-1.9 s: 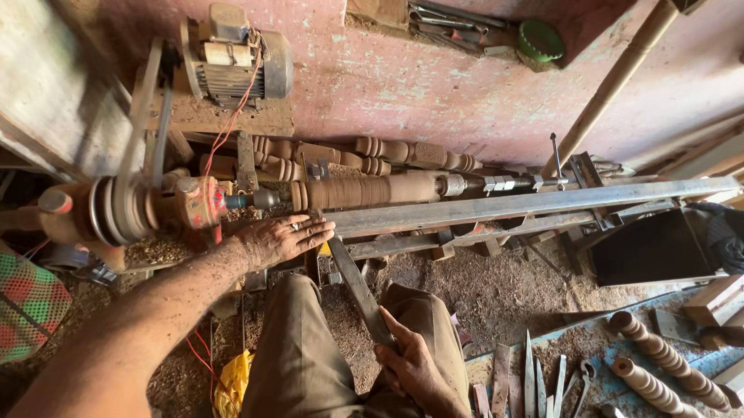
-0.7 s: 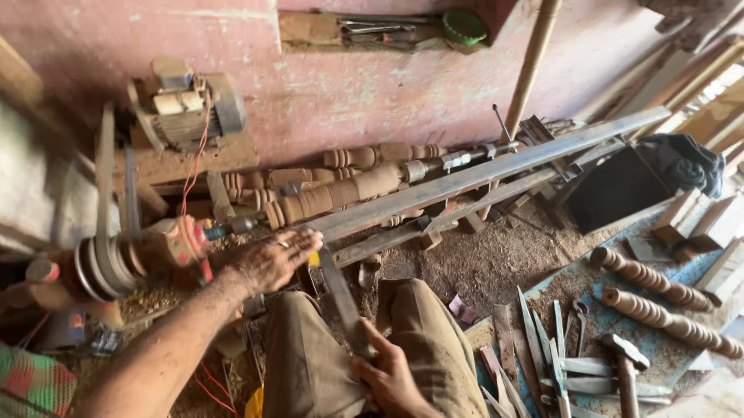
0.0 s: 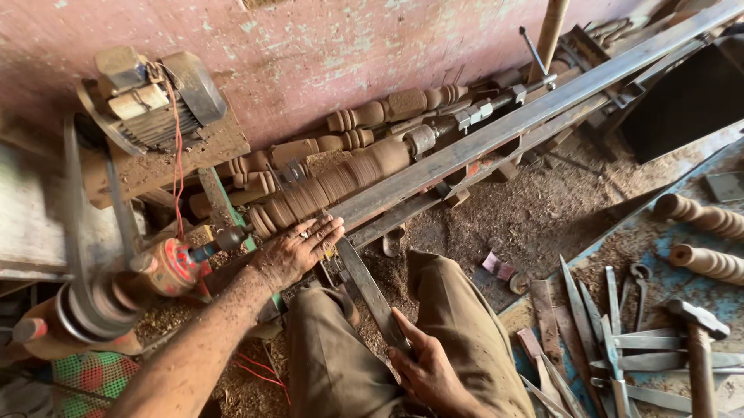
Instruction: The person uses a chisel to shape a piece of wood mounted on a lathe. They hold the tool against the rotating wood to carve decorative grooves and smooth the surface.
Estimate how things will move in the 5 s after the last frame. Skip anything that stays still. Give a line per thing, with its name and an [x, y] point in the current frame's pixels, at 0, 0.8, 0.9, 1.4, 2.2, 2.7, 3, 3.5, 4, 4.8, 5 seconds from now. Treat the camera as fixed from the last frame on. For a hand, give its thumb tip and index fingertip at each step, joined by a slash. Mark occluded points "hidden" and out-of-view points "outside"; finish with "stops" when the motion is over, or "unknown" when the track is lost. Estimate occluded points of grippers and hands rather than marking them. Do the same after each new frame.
long flat steel chisel: [377, 304] [374, 305] [371, 306] [379, 299] [378, 299] [392, 289] [389, 293] [382, 293] [386, 293] [370, 301] [371, 302]
left hand: [308, 240]/[343, 226] [308, 248]/[340, 225] [309, 248]/[342, 228] [312, 248]/[340, 227] [323, 246]/[343, 227] [321, 237]/[344, 223] [318, 237]/[343, 222] [311, 244]/[341, 224] stops
right hand: [390, 353]/[391, 311] [382, 356]/[376, 310] [391, 359]/[393, 324] [397, 353]/[393, 314] [392, 353]/[393, 312] [411, 338]/[407, 298] [411, 340]/[408, 298] [404, 346]/[402, 306] [412, 345]/[405, 304] [384, 353]/[387, 315] [384, 354]/[387, 313]

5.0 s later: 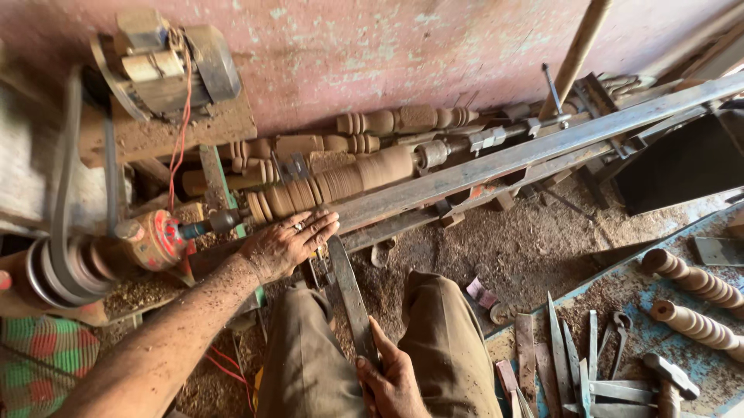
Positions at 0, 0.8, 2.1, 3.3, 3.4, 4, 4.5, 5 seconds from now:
long flat steel chisel: [355, 307] [360, 303] [352, 311] [379, 298] [374, 302] [352, 310] stops
right hand: [360, 362]/[368, 321] [363, 358]/[371, 317] [358, 367]/[365, 325] [403, 345]/[397, 301] [394, 352]/[390, 307] [362, 367]/[368, 325] [353, 367]/[359, 322] [357, 368]/[368, 322]

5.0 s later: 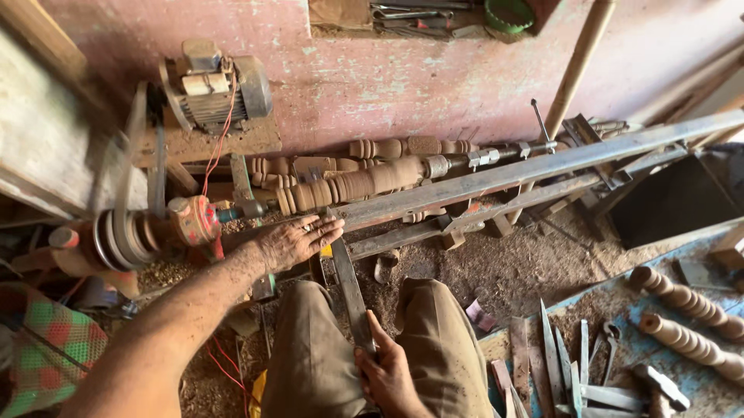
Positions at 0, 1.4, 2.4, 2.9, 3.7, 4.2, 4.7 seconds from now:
long flat steel chisel: [355, 302] [370, 282] [371, 292] [354, 299] [339, 304] stops
left hand: [315, 242]/[344, 228] [310, 234]/[341, 223] [310, 228]/[342, 217] [317, 239]/[339, 223] [307, 235]/[335, 225] [288, 242]/[321, 235] [294, 244]/[314, 231]
right hand: [357, 353]/[369, 314] [395, 337]/[392, 300] [388, 345]/[390, 303] [361, 357]/[364, 321] [336, 362]/[351, 328] [349, 363]/[354, 323] [354, 359]/[360, 320]

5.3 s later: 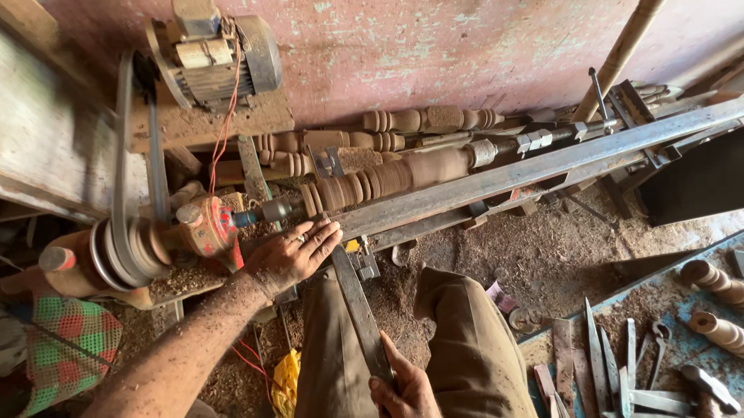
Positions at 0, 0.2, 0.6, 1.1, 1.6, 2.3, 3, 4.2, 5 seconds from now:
long flat steel chisel: [360, 316] [358, 315] [360, 311] [380, 303] outside [352, 308] [403, 288] [396, 291] [421, 265]
left hand: [313, 242]/[337, 231] [303, 239]/[337, 230] [305, 239]/[341, 227] [304, 238]/[337, 224] [309, 234]/[354, 222] [313, 243]/[351, 221] [325, 239]/[360, 223] [322, 237]/[363, 217] [319, 244]/[359, 217]
right hand: [373, 377]/[378, 337] [368, 381]/[377, 335] [369, 379]/[378, 329] [368, 374]/[377, 328] [413, 357]/[414, 308] [352, 370]/[367, 327] [436, 344]/[426, 299] [418, 352]/[413, 308] [463, 308]/[447, 273]

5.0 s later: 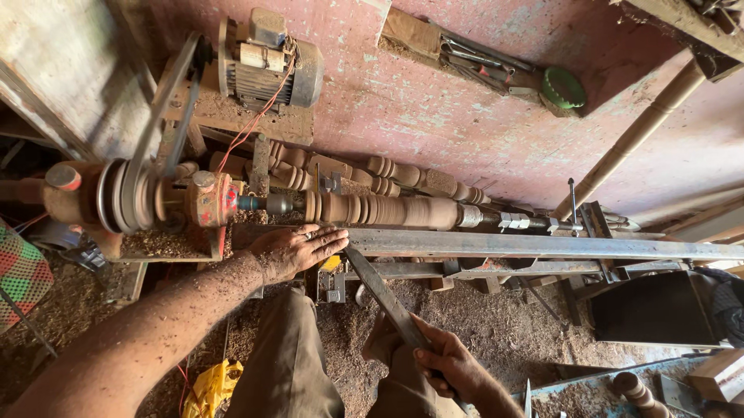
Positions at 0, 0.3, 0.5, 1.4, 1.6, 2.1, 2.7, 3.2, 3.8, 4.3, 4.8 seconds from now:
long flat steel chisel: [389, 302] [372, 311] [357, 314] [320, 324] [324, 324] [346, 324] [379, 308] [328, 329] [313, 327] [367, 315] [358, 318]
right hand: [417, 353]/[410, 317] [391, 375]/[389, 332] [367, 384]/[371, 338] [297, 380]/[324, 346] [301, 380]/[331, 343] [337, 387]/[355, 344] [399, 363]/[394, 318] [320, 390]/[339, 346] [291, 384]/[320, 342] [383, 373]/[381, 326] [373, 383]/[377, 338]

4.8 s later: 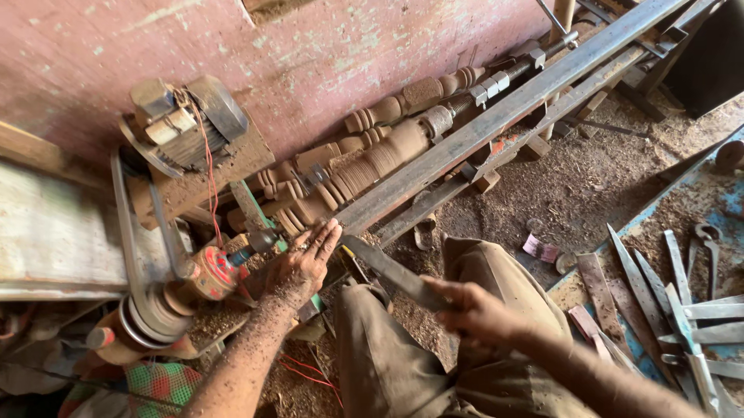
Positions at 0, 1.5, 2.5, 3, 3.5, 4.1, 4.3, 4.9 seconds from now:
long flat steel chisel: [400, 276] [376, 298] [420, 239] [426, 265] [400, 283] [403, 283] [404, 280] [412, 263]
left hand: [318, 255]/[336, 225] [318, 253]/[339, 221] [318, 255]/[340, 222] [335, 254]/[351, 230] [340, 241]/[360, 216] [335, 244]/[360, 220] [344, 247]/[361, 219] [349, 250]/[358, 215]
right hand: [444, 323]/[429, 281] [396, 356]/[392, 310] [471, 254]/[447, 233] [494, 319]/[476, 276] [435, 338]/[427, 292] [436, 339]/[431, 298] [442, 336]/[436, 295] [456, 307]/[440, 267]

